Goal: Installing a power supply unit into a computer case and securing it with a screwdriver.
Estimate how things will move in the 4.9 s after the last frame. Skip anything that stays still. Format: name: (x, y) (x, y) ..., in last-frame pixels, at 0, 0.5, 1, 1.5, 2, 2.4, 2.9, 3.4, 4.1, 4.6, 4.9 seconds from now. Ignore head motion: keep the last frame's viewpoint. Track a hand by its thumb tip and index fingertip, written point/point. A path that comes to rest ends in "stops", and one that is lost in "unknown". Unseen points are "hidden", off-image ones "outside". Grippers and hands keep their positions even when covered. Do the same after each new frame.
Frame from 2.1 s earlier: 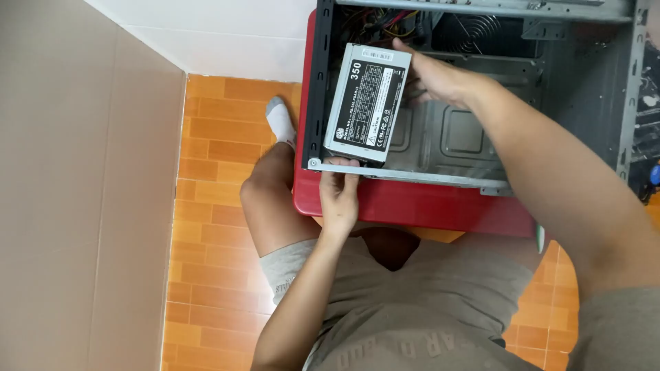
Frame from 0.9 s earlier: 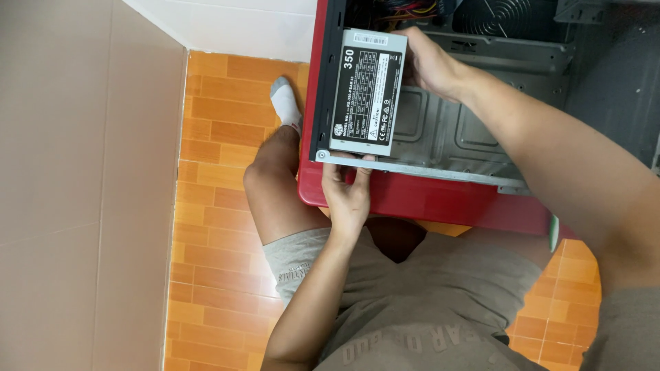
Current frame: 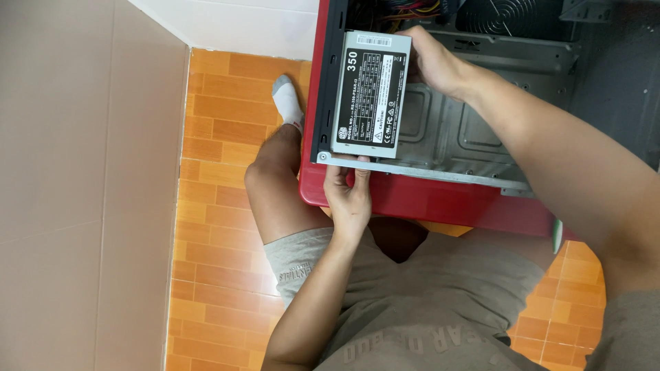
grey power supply unit with black label: (370, 95) (370, 94) (371, 83) (367, 92) (364, 102) (362, 104) (361, 100) (361, 99) (363, 108) stops
left hand: (365, 158)/(358, 144) (359, 158)/(358, 162) (353, 162)/(358, 157) (348, 167)/(356, 156) (351, 171)/(366, 177) (358, 178)/(362, 177) (314, 172)/(310, 128) (311, 154)/(302, 122) (345, 169)/(313, 121) (327, 163)/(311, 122) (331, 165)/(297, 118)
right hand: (400, 32)/(384, 70) (402, 30)/(382, 70) (395, 35)/(366, 41) (387, 56)/(364, 51) (381, 67)/(359, 74) (371, 77)/(361, 67) (368, 75)/(357, 66) (361, 68)/(358, 66) (318, 74)/(348, 46) (326, 66)/(342, 57) (332, 86)/(352, 35)

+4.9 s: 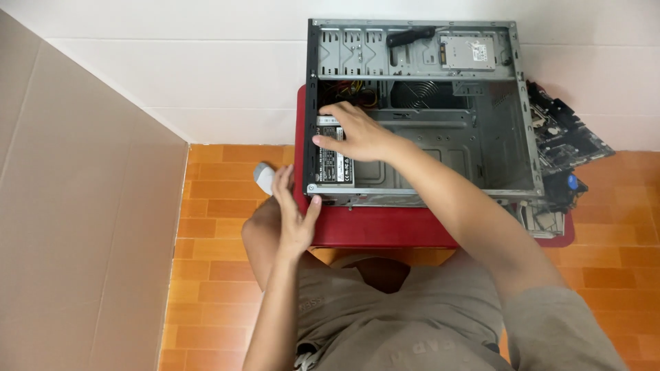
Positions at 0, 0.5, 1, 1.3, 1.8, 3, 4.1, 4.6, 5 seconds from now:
left hand: (319, 196)/(291, 167) (355, 131)/(344, 112) (348, 122)/(341, 125) (344, 121)/(343, 121) (346, 121)/(347, 117) (356, 125)/(339, 121) (355, 136)/(346, 123) (294, 201)/(282, 177) (323, 204)/(299, 187)
right hand: (314, 140)/(322, 112) (324, 278)/(329, 279) (338, 226)/(334, 216) (339, 222)/(334, 212) (339, 243)/(330, 248) (379, 196)/(325, 206) (384, 138)/(378, 124) (331, 138)/(345, 124) (334, 143)/(334, 131)

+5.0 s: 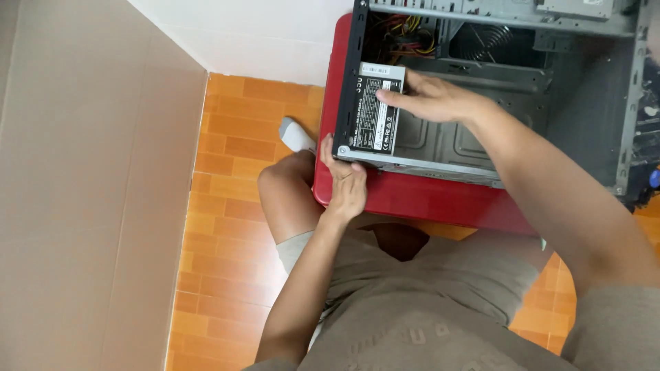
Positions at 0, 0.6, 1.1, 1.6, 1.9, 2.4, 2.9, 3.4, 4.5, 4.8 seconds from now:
small silver screw: hidden hidden hidden hidden hidden hidden (378, 191) (386, 180) (392, 168) (391, 167)
left hand: (353, 164)/(328, 141) (300, 163)/(303, 146) (399, 37)/(409, 39) outside outside (445, 7)/(441, 13) (378, 194)/(376, 192) (385, 182)/(379, 184) (389, 168)/(383, 172) (388, 166)/(382, 170)
right hand: (380, 96)/(379, 78) (393, 66)/(402, 66) (400, 71)/(388, 76) (396, 73)/(401, 59) (396, 75)/(395, 60) (401, 72)/(397, 70) (422, 165)/(416, 174) (402, 82)/(399, 45) (378, 93)/(375, 75) (377, 94)/(374, 74)

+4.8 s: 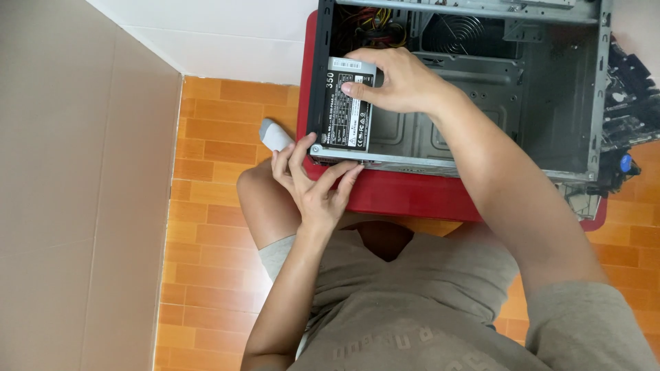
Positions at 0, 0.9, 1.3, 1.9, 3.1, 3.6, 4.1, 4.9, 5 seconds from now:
left hand: (359, 161)/(353, 166) (359, 163)/(357, 168) (358, 164)/(354, 170) (360, 163)/(356, 170) (349, 161)/(350, 165) (371, 199)/(368, 198) (409, 176)/(397, 177) (398, 190)/(396, 187) (395, 190)/(394, 188)

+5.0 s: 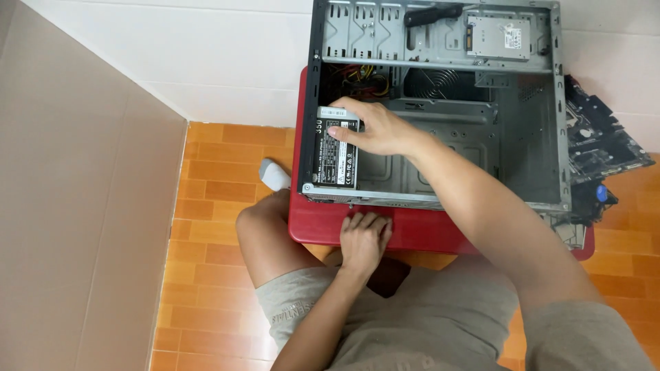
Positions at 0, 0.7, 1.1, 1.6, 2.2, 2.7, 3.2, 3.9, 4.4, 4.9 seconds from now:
left hand: (388, 225)/(387, 223) (342, 214)/(341, 212) (348, 208)/(347, 203) (347, 203)/(349, 201) (348, 201)/(344, 201) (350, 204)/(347, 202) stops

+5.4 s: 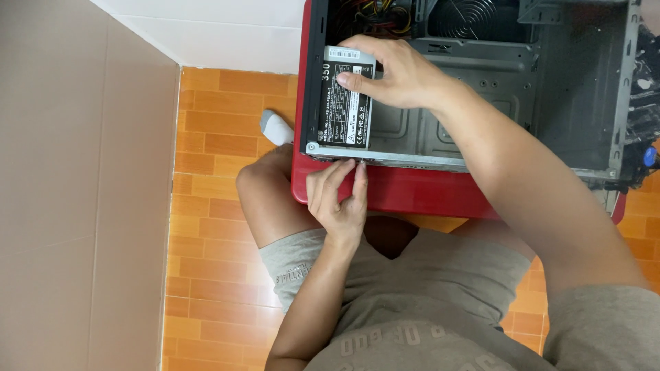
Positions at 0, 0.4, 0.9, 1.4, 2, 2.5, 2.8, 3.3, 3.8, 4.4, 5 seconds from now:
grey power supply unit with black label: (346, 98) (347, 97) (346, 98) (347, 99) (347, 98) (347, 97) (352, 123) (349, 120) (345, 116) (347, 100) (345, 100)
black-handled screwdriver: hidden hidden hidden hidden hidden hidden hidden outside outside (353, 232) (358, 206)
left hand: (361, 164)/(352, 165) (366, 165)/(352, 161) (363, 162)/(352, 162) (362, 165)/(354, 165) (360, 164)/(348, 162) (347, 168)/(347, 172) outside outside outside (350, 228)/(367, 225) (353, 202)/(372, 187)
right hand: (340, 79)/(336, 59) (339, 78)/(336, 59) (339, 78)/(335, 58) (340, 79)/(336, 59) (339, 78)/(336, 59) (341, 78)/(338, 58) (355, 78)/(351, 66) (359, 87)/(376, 81) (340, 75)/(319, 44) (339, 80)/(334, 60) (339, 80)/(332, 63)

